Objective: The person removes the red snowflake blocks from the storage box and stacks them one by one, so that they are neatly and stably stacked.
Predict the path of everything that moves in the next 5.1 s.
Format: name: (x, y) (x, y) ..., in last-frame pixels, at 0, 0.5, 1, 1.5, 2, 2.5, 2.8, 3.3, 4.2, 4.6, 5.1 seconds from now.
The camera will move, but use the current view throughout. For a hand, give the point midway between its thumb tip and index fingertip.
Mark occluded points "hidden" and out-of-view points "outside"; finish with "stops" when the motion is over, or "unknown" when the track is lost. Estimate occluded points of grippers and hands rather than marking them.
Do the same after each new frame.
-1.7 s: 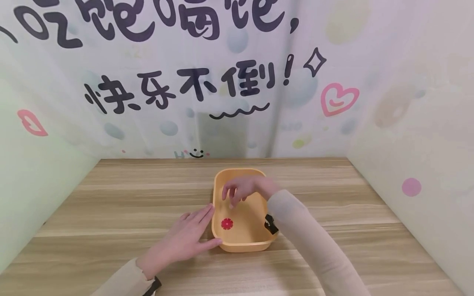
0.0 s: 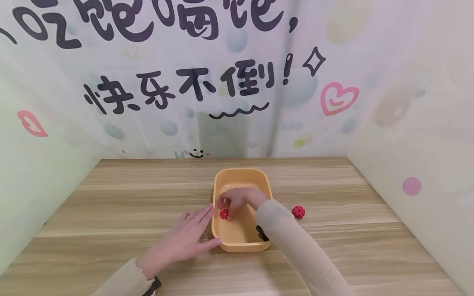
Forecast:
red snowflake block: (224, 214) (224, 211) (224, 214) (225, 211) (225, 211) (225, 194) (234, 191) (247, 196) (275, 201) (292, 204) (299, 206)
right hand: (224, 214) (225, 213) (225, 215) (225, 214) (226, 214) (226, 199) (232, 195) (245, 199) (273, 203) (288, 205) (297, 209)

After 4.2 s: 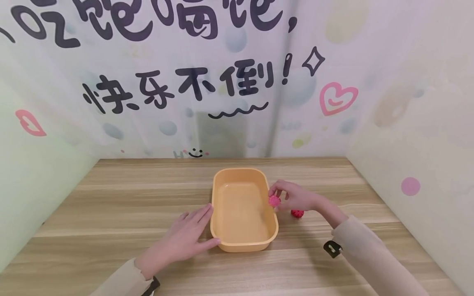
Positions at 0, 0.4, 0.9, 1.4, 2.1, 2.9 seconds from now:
red snowflake block: (274, 201) (291, 203) (298, 206) stops
right hand: (272, 202) (288, 205) (296, 209) (297, 210) stops

